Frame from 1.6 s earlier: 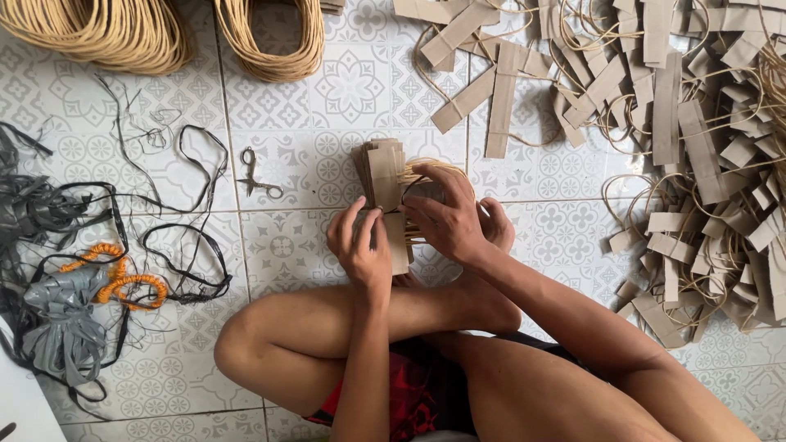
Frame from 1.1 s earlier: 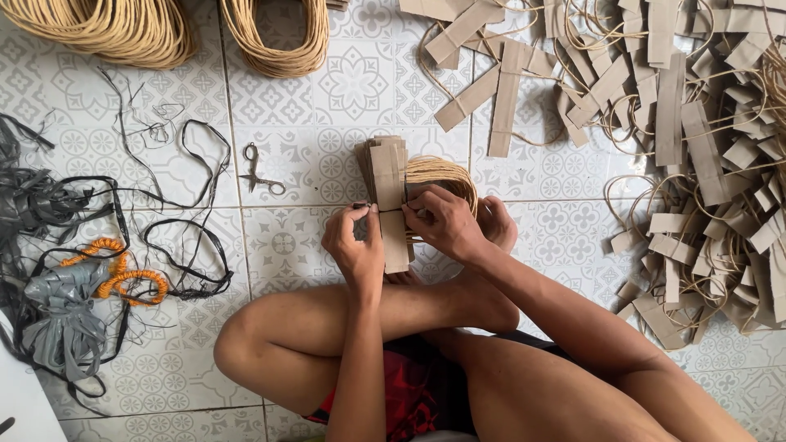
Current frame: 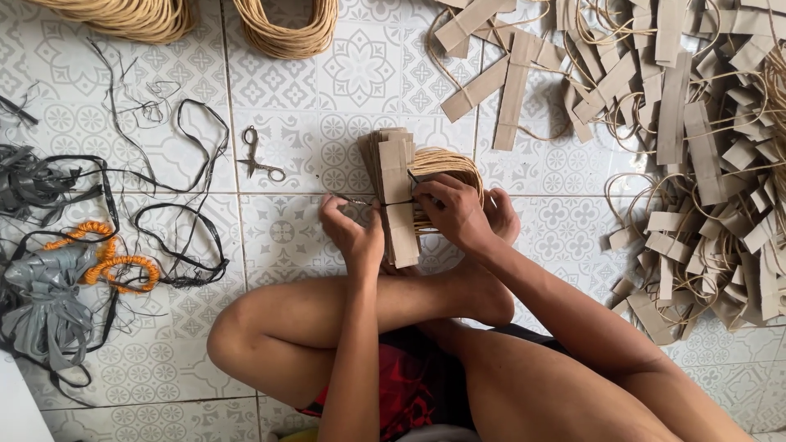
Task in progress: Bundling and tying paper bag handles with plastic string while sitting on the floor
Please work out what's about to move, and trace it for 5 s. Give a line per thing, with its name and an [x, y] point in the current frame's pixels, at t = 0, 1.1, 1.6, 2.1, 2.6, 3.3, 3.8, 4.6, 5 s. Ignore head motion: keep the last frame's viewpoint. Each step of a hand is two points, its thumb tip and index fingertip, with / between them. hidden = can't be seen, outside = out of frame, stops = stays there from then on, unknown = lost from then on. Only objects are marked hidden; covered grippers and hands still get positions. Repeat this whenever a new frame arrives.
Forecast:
short black plastic string: [395, 204] [407, 210] [404, 206] [408, 200] [401, 203] [405, 192] [406, 196] stops
left hand: [378, 207]/[347, 202] [394, 222]/[388, 223] [386, 215]/[384, 198] [406, 197]/[396, 195] [386, 199]/[388, 196] [399, 203]/[406, 193] [399, 207]/[409, 196] [404, 204]/[407, 202] [406, 203]/[409, 202]
right hand: [420, 197]/[417, 196] [437, 200]/[428, 202] [438, 204]/[427, 203] [433, 203]/[424, 190] [417, 195]/[415, 199] [410, 199]/[406, 200] [410, 207]/[403, 199] [408, 201]/[410, 209] [409, 200]/[412, 207]

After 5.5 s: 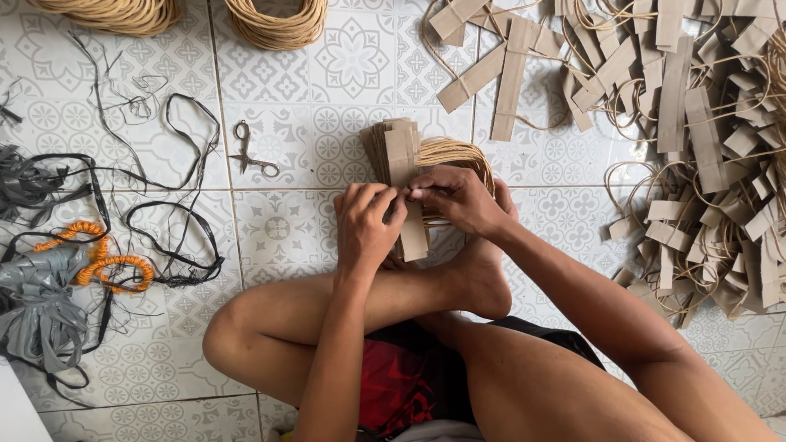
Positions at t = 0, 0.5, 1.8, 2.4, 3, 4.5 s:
bundle of paper bag handles: [419, 179] [415, 176] [407, 174] stops
short black plastic string: [405, 190] [399, 186] [385, 177] stops
left hand: [400, 194]/[398, 194] [392, 190]/[390, 191] [376, 182]/[378, 175] [381, 186]/[378, 181] [382, 187]/[377, 183] [378, 181]/[379, 174]
right hand: [416, 194]/[414, 197] [413, 194]/[413, 197] [396, 191]/[394, 185] stops

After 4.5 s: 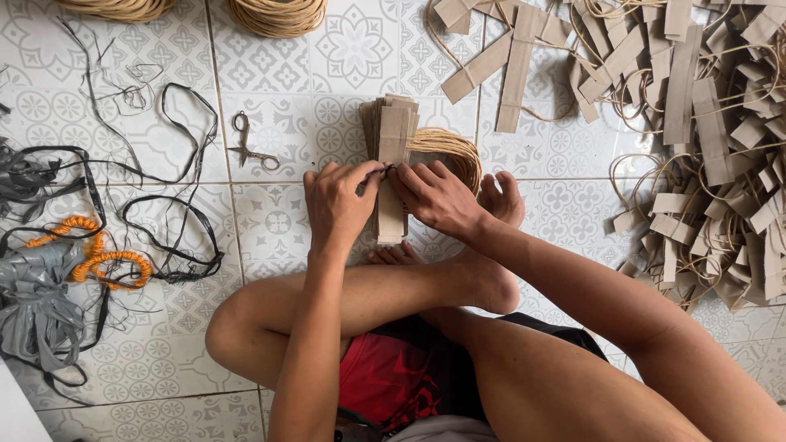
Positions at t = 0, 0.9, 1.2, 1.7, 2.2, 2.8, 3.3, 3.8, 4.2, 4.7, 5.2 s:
left hand: [379, 174]/[381, 167] [389, 180]/[386, 174] [387, 176]/[386, 178] [380, 172]/[378, 178] [383, 172]/[384, 170] [382, 176]/[380, 176] [372, 177]/[370, 172] [378, 172]/[374, 170] [373, 176]/[367, 177] stops
right hand: [399, 180]/[400, 175] [406, 179]/[405, 179] [403, 178]/[402, 176] [401, 177]/[402, 174] [402, 178]/[401, 173] [404, 181]/[398, 175] [402, 183]/[398, 177] [406, 186]/[399, 180] [423, 187]/[412, 182] [418, 182]/[424, 185] [416, 182]/[425, 187]

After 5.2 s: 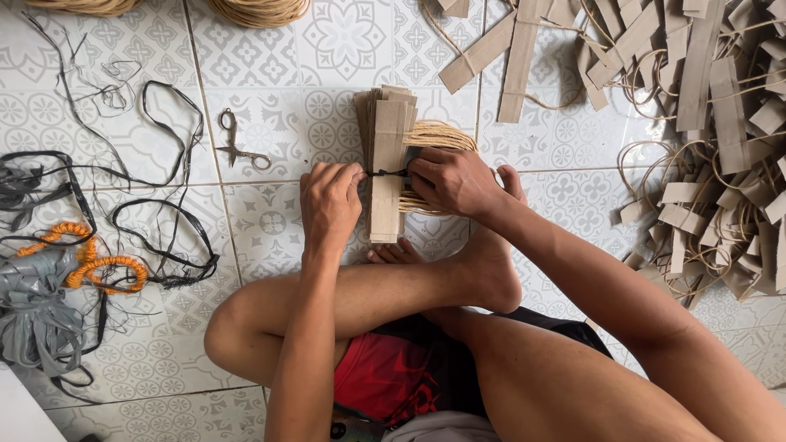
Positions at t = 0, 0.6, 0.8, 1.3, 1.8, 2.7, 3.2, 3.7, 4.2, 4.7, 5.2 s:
bundle of paper bag handles: [405, 162] [409, 164] [410, 167] [415, 169] [410, 158] [381, 135] [284, 113] [116, 105] [13, 27] outside outside
short black plastic string: [384, 173] [388, 176] [388, 176] [397, 184] [385, 167] [368, 114] [277, 82] [106, 70] outside outside outside
left hand: [364, 169]/[362, 174] [362, 183]/[360, 163] [391, 194]/[333, 149] [416, 227]/[370, 176] [382, 216]/[355, 161] [256, 137]/[218, 93] [220, 222]/[199, 188] [142, 155]/[62, 151] [17, 92]/outside outside outside
right hand: [414, 175]/[424, 181] [423, 180]/[422, 167] [439, 162]/[445, 130] [452, 160]/[446, 119] [443, 164]/[437, 125] [401, 165]/[415, 127] [291, 159]/[315, 120] [148, 165]/[192, 120] [57, 79]/[124, 55] outside outside

